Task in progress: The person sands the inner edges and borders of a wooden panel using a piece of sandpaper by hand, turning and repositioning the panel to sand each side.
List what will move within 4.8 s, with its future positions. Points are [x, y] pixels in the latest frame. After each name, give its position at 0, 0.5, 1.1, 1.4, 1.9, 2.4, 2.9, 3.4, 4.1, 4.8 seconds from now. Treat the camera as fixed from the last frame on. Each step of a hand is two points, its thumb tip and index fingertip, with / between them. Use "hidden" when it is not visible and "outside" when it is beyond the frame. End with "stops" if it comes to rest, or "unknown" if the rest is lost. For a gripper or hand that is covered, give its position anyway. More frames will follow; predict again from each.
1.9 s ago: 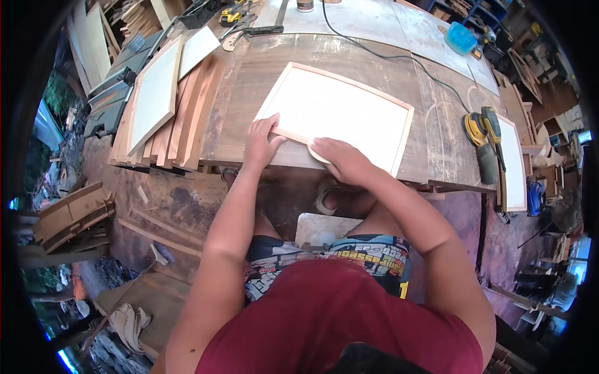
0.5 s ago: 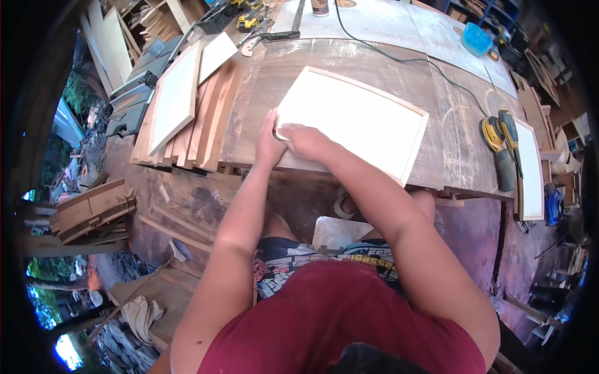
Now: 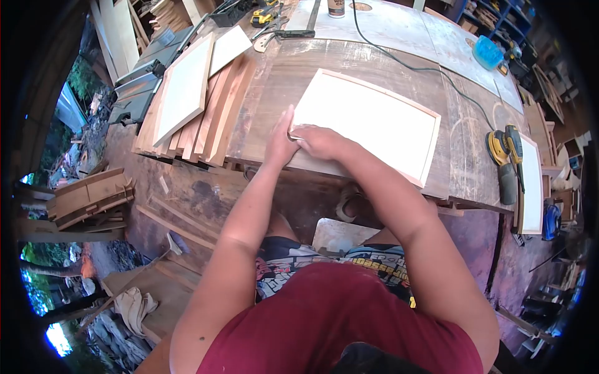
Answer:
white wood-framed panel: [367, 124] [368, 124] [372, 125] [372, 124] [372, 124] [372, 124] [372, 126] [383, 128] [379, 128] [374, 124]
piece of sandpaper: [296, 136] [305, 140] [325, 147] [377, 169] [389, 173] [374, 167] [420, 188] [431, 150] stops
left hand: [303, 133]/[289, 104] [305, 137]/[300, 116] [309, 139]/[301, 116] [310, 139]/[302, 116] [308, 139]/[301, 117] [307, 138]/[300, 116] [308, 137]/[302, 115] [391, 183]/[395, 164] [333, 142]/[331, 132] [321, 81]/[314, 76]
right hand: [300, 141]/[293, 134] [310, 144]/[304, 136] [331, 151]/[324, 142] [382, 174]/[373, 164] [393, 179]/[384, 167] [380, 172]/[373, 162] [428, 196]/[420, 185] [431, 153]/[434, 138] stops

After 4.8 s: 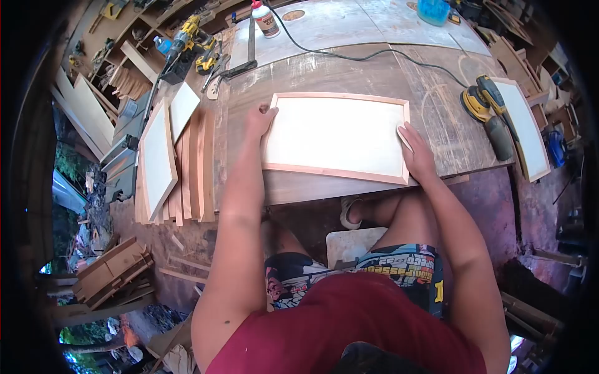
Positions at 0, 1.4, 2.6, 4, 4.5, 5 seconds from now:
white wood-framed panel: [338, 134] [333, 133] [332, 142] [324, 137] [322, 132] [322, 132]
piece of sandpaper: [403, 138] [405, 138] [419, 130] [331, 196] [320, 199] [319, 200]
left hand: [275, 110]/[268, 107] [248, 244]/[262, 255] [294, 180]/[276, 161] [290, 171]/[285, 159] [290, 155]/[293, 140] unknown
right hand: [406, 145]/[401, 126] [407, 145]/[401, 126] [417, 140]/[414, 123] [343, 196]/[324, 191] [325, 201]/[310, 195] [324, 200]/[309, 196]

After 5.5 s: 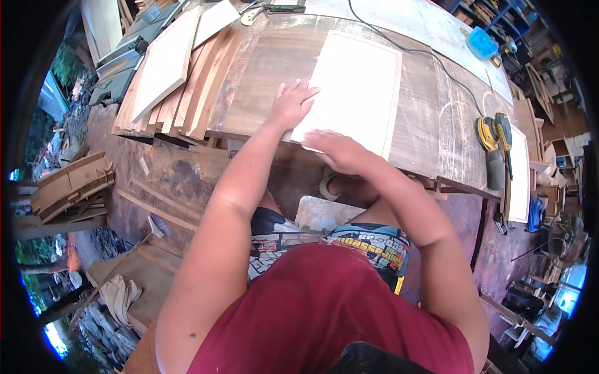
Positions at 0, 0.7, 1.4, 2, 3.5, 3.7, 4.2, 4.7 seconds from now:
white wood-framed panel: [350, 91] [352, 96] [353, 96] [355, 96] [365, 100] stops
piece of sandpaper: [311, 148] [316, 151] [328, 153] [321, 151] [375, 159] [375, 158] [375, 159] [375, 164]
right hand: [325, 150]/[311, 141] [326, 155]/[315, 143] [333, 155]/[322, 145] [334, 156]/[323, 144] [389, 147]/[386, 130] [388, 146]/[386, 130] unknown

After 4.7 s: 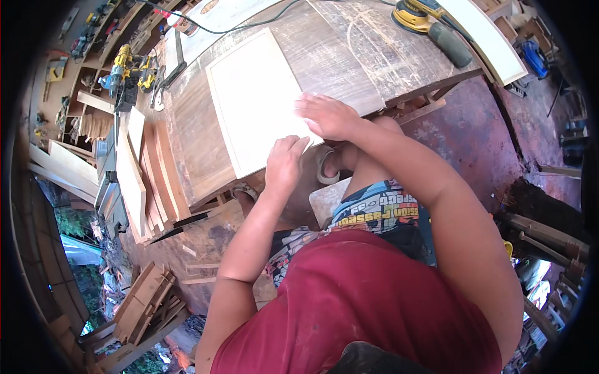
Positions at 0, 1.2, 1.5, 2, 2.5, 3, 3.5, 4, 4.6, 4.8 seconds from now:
piece of sandpaper: [305, 145] [288, 160] [306, 149] [306, 150] [300, 152] [260, 168] [310, 146] [303, 147] [267, 162] [287, 154]
left hand: [298, 151]/[306, 138] [293, 165]/[288, 147] [308, 151]/[304, 140] [308, 150]/[305, 139] [304, 156]/[296, 144] [271, 169]/[262, 157] [312, 148]/[306, 140] [305, 144]/[304, 140] [267, 160]/[270, 155] [284, 153]/[288, 147]

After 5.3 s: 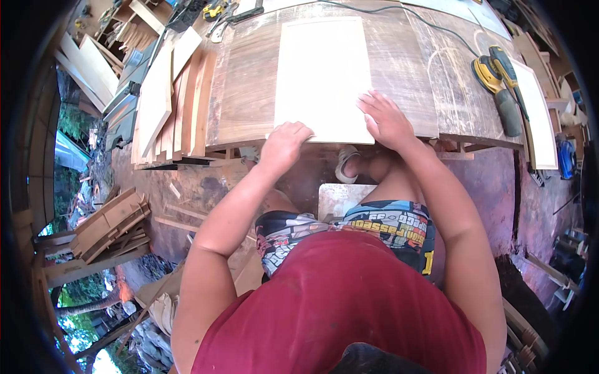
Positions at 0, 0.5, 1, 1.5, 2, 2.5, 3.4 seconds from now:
piece of sandpaper: [307, 137] [284, 136] [280, 136] [279, 135] [278, 133] [280, 136] [358, 138]
left hand: [301, 138]/[310, 132] [282, 135]/[288, 131] [277, 136]/[282, 132] [275, 134]/[279, 130] [277, 133]/[282, 129] [277, 136]/[282, 131] [352, 137]/[356, 135]

